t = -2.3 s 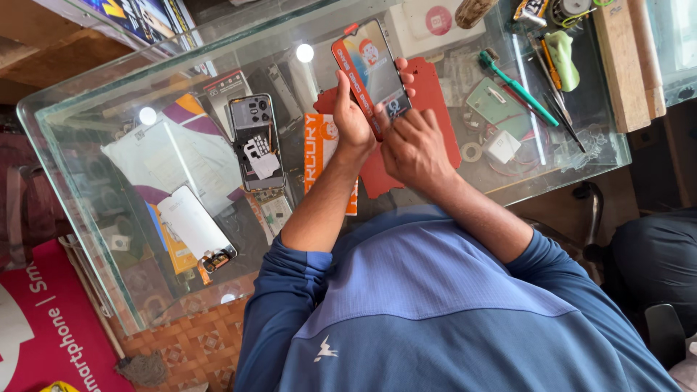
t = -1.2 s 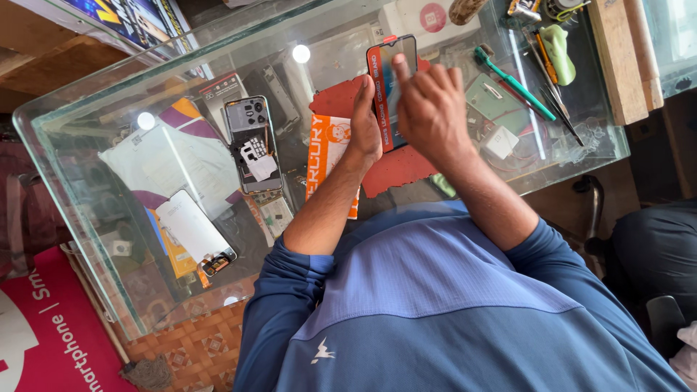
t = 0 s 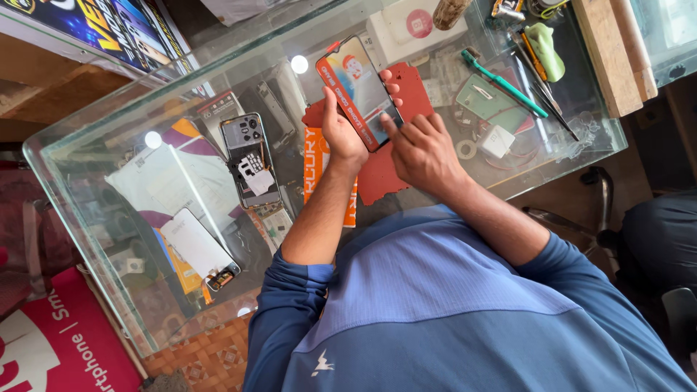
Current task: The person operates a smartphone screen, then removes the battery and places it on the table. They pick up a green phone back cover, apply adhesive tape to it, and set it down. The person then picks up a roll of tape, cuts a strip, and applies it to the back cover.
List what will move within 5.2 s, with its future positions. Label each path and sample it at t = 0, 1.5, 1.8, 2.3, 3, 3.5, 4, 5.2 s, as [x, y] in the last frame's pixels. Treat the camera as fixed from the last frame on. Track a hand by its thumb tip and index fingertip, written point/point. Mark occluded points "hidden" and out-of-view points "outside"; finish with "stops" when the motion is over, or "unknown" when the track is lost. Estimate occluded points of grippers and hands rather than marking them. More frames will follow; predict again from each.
left hand: [320, 86]/[368, 67] [309, 85]/[357, 61] stops
right hand: [397, 144]/[383, 116] [390, 155]/[373, 131] [392, 153]/[378, 126] [393, 152]/[379, 131] [394, 153]/[380, 128] [394, 152]/[381, 124] [394, 150]/[377, 126] [389, 158]/[372, 135]

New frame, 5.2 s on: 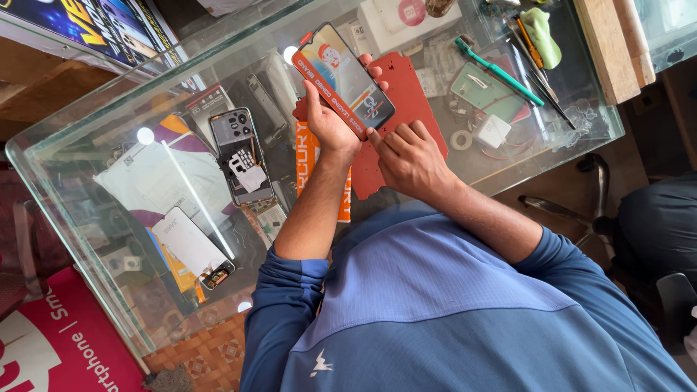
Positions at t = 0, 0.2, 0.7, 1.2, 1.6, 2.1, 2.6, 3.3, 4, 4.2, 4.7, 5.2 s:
smartphone body with exposed internals: [343, 81] [344, 81] [344, 81] [345, 83] [349, 85] [360, 87] [375, 87] [382, 96] [383, 98] [379, 95] [350, 83] [346, 81]
green-backed phone screen panel with orange flex cable: [343, 81] [344, 81] [344, 81] [345, 83] [349, 85] [360, 87] [375, 87] [382, 96] [383, 98] [379, 95] [350, 83] [346, 81]
left hand: [301, 80]/[347, 51] [302, 79]/[348, 51] [302, 79]/[354, 53] [303, 81]/[349, 54] [310, 80]/[364, 59] [327, 75]/[371, 63] [343, 74]/[372, 73] [350, 75]/[386, 70] [354, 78]/[385, 70] [347, 76]/[387, 71] [313, 76]/[367, 60] [303, 80]/[351, 52]
right hand: [387, 153]/[370, 130] [388, 153]/[371, 129] [397, 142]/[385, 118] [396, 138]/[385, 112] [386, 134]/[374, 108] [387, 118]/[375, 89] [378, 103]/[364, 78] [399, 80]/[384, 47] [379, 80]/[368, 46] [407, 76]/[395, 39] [380, 124]/[366, 96] [398, 134]/[385, 110]

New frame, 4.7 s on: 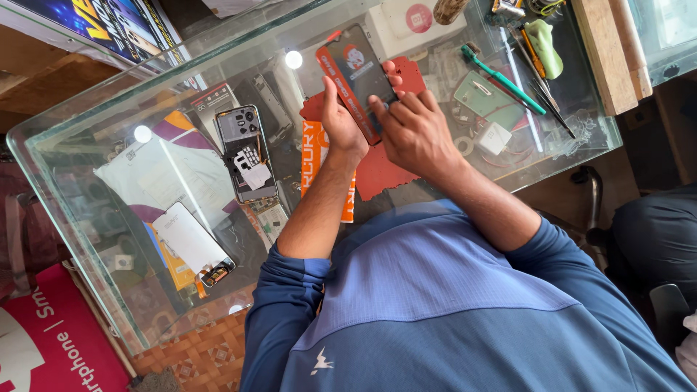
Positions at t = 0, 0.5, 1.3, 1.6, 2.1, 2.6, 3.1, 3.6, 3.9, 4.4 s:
smartphone body with exposed internals: [357, 84] [353, 82] [352, 82] [351, 80] [352, 80] [352, 80] [351, 81] [352, 82] [361, 84] [391, 92]
green-backed phone screen panel with orange flex cable: [357, 84] [353, 82] [352, 82] [351, 80] [352, 80] [352, 80] [351, 81] [352, 82] [361, 84] [391, 92]
left hand: [321, 76]/[375, 62] [310, 79]/[359, 53] [310, 79]/[358, 54] [310, 80]/[361, 56] [311, 79]/[359, 53] [311, 80]/[356, 52] [309, 81]/[352, 49] [311, 78]/[358, 52] [319, 76]/[369, 55] [342, 78]/[398, 61]
right hand: [385, 125]/[373, 97] [403, 136]/[392, 111] [406, 139]/[395, 110] [391, 153]/[374, 127] [408, 137]/[397, 109] [408, 136]/[396, 109] [408, 137]/[396, 109] [413, 133]/[401, 108] [432, 112]/[423, 93] [401, 118]/[407, 105]

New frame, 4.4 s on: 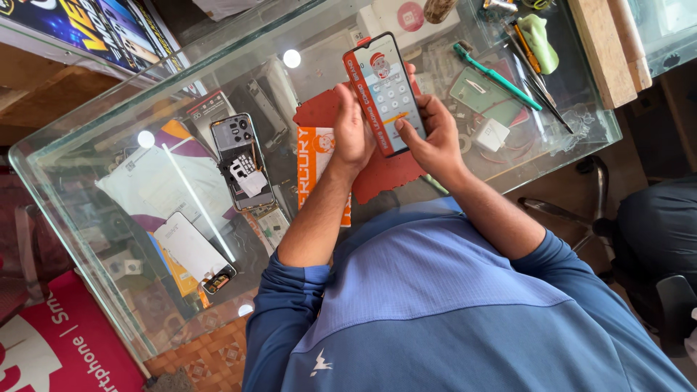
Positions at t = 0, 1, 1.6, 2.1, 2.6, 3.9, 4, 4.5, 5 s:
smartphone body with exposed internals: [384, 95] [396, 119] [398, 122] [398, 120] [382, 107] [382, 108] [381, 107] [367, 99] [374, 100]
white phone battery with yellow edges: hidden [397, 138] [398, 139] [399, 137] [384, 118] [384, 118] [384, 117] [372, 108] [380, 113]
left hand: [334, 83]/[391, 64] [406, 124]/[417, 114] [407, 123]/[420, 112] [406, 122]/[420, 115] [348, 82]/[399, 79] [356, 86]/[405, 102] [355, 84]/[402, 96] [344, 85]/[388, 82] [352, 93]/[398, 87]
right hand: [395, 121]/[401, 107] [417, 103]/[428, 64] [419, 104]/[422, 62] [419, 104]/[421, 63] [399, 150]/[392, 132] [405, 151]/[403, 123] [400, 151]/[401, 123] [393, 137]/[393, 110] [385, 114]/[397, 88]

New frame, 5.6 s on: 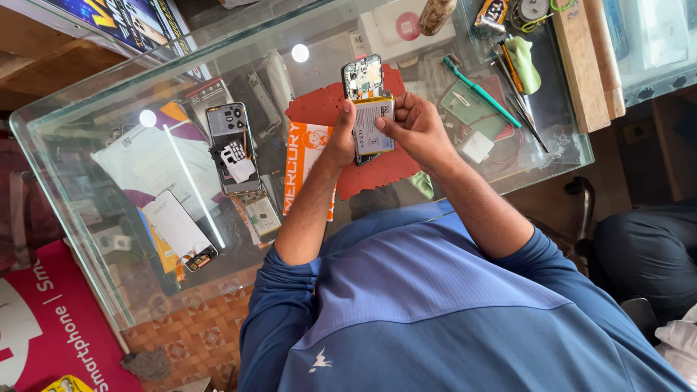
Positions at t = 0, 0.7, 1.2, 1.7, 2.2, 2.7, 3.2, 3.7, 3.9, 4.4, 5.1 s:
smartphone body with exposed internals: [368, 107] [366, 107] [360, 105] [358, 102] [350, 112] [355, 113] [377, 124] [393, 134] [394, 130] [367, 108] [391, 103]
white phone battery with yellow edges: [374, 126] [376, 129] [377, 128] [434, 95] [419, 66] [388, 32] [398, 40] stops
left hand: [343, 103]/[384, 104] [343, 108]/[381, 103] [336, 104]/[377, 97] [321, 93]/[369, 71] [313, 93]/[362, 79] [319, 95]/[368, 86] [346, 109]/[392, 106] [365, 122]/[408, 131] [363, 115]/[411, 126] [327, 107]/[371, 76] [380, 111]/[389, 91]
right hand: [378, 121]/[382, 111] [375, 127]/[381, 112] [377, 124]/[385, 115] [433, 88]/[441, 75] [428, 61]/[434, 35] [393, 38]/[403, 1] [380, 113]/[393, 79] [395, 118]/[402, 79] [403, 118]/[397, 98] [379, 180]/[393, 134] [400, 155]/[423, 124]

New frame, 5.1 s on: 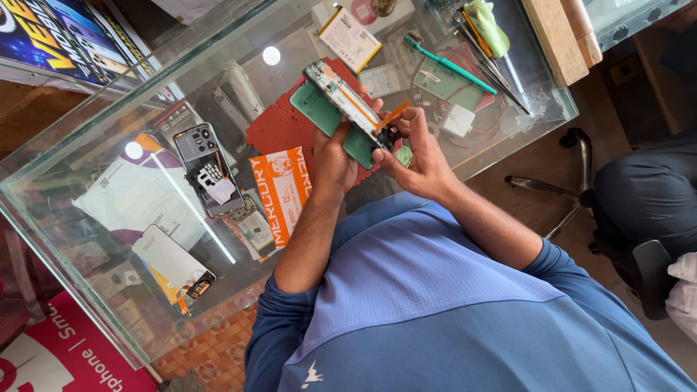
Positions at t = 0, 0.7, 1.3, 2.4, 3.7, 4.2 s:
smartphone body with exposed internals: [351, 106] [349, 42] [343, 43] stops
green-backed phone screen panel with orange flex cable: [330, 121] [310, 156] [288, 169] [377, 187] [383, 194] [383, 187]
left hand: [346, 112]/[353, 89] [306, 145]/[318, 119] [331, 150]/[272, 128] [353, 138]/[363, 126] [361, 132]/[371, 131] [342, 133]/[378, 124]
right hand: [374, 155]/[391, 118] [363, 83]/[369, 51] [371, 168]/[353, 144] [375, 138]/[383, 118] [370, 137]/[380, 112] [467, 91]/[468, 66]

